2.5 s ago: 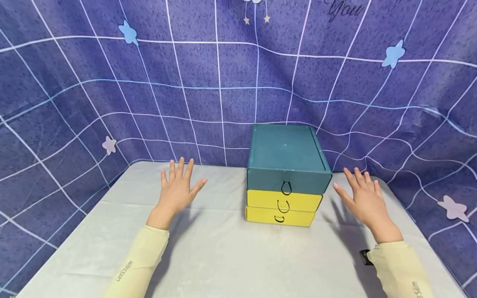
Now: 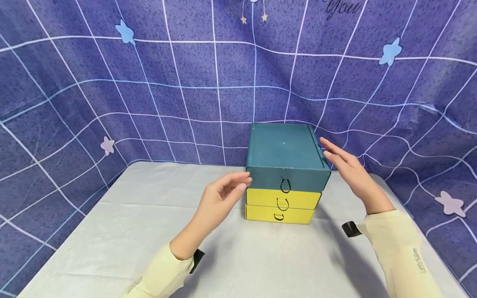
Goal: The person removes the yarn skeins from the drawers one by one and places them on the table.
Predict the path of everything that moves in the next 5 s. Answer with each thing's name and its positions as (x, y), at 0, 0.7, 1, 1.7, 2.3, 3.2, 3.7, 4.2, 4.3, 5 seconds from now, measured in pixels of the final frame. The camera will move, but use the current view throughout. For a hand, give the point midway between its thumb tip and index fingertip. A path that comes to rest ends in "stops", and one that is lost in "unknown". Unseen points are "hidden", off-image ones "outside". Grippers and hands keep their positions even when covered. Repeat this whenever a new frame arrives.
teal drawer with black loop handle: (287, 180) (287, 180) (287, 180) (287, 178) (288, 186) (290, 204) (292, 215) (293, 221) stops
left hand: (242, 182) (282, 202) (286, 194) (288, 192) (288, 200) (291, 224) (293, 237) (291, 249) (291, 255) (261, 198)

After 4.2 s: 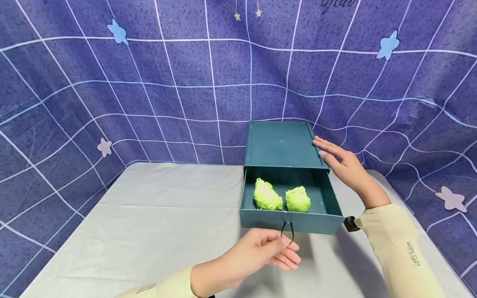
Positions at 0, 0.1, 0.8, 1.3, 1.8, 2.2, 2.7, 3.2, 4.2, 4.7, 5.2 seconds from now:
oblong lime green yarn skein: (267, 195) (267, 195) (267, 195) (267, 195) (270, 199) (270, 197) (269, 187) (252, 157) (218, 168) (224, 193) (230, 202)
left hand: (289, 249) (289, 255) (257, 198) (264, 198) (265, 200) (266, 198) (268, 188) (247, 159) (212, 163) (219, 187) (226, 197)

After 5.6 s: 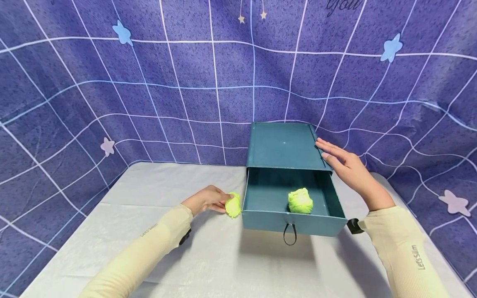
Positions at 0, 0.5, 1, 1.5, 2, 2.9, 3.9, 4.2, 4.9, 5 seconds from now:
round lime green yarn skein: (300, 201) (300, 201) (300, 201) (300, 201) (300, 201) (298, 204) (288, 190) (281, 179) (240, 149) (233, 148)
left hand: (226, 199) (221, 190) (222, 157) (269, 167) (296, 196) (293, 208) (285, 192) (278, 181) (235, 151) (228, 148)

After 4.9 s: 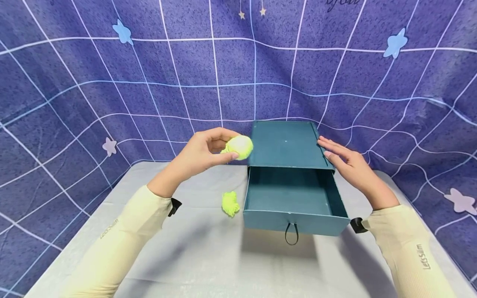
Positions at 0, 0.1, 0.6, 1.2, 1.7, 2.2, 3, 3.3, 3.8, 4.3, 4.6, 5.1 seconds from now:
round lime green yarn skein: (239, 147) (232, 146) (219, 157) (210, 186) (211, 200) stops
left hand: (234, 149) (228, 146) (214, 155) (205, 183) (207, 197) (208, 199) (204, 178) (212, 166) (237, 174) (274, 244) (280, 254) (288, 249)

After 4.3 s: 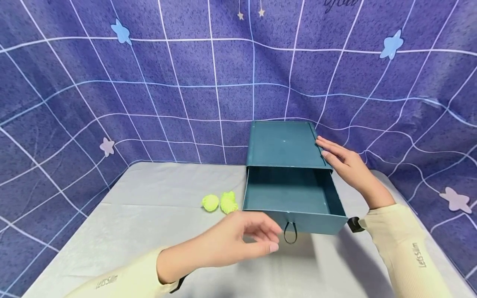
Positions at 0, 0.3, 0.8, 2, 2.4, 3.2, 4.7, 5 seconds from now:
teal drawer with black loop handle: (294, 222) (294, 222) (294, 222) (289, 186) (288, 178) stops
yellow drawer with black loop handle: hidden hidden hidden (286, 200) (286, 200) (286, 200) (286, 209) (287, 218)
left hand: (273, 242) (279, 252) (287, 248) (284, 207) (282, 198) (276, 200) (285, 224) (285, 236)

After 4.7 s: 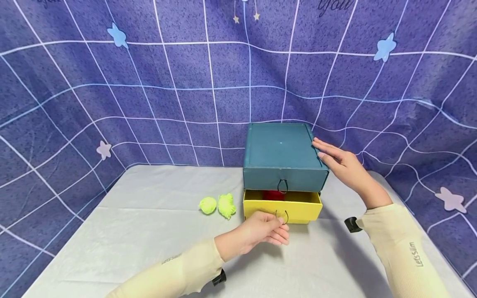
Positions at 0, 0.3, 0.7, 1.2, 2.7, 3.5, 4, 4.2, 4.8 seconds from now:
yellow drawer with black loop handle: (282, 210) (284, 220) (285, 230) (286, 239) (289, 255) stops
red yarn skein: (274, 195) (274, 195) (274, 195) (274, 195) (274, 195) (274, 195) (280, 231) (280, 231) (273, 219)
left hand: (282, 225) (283, 237) (282, 250) (282, 260) (279, 289) (277, 227) (277, 235) (278, 233) (273, 222)

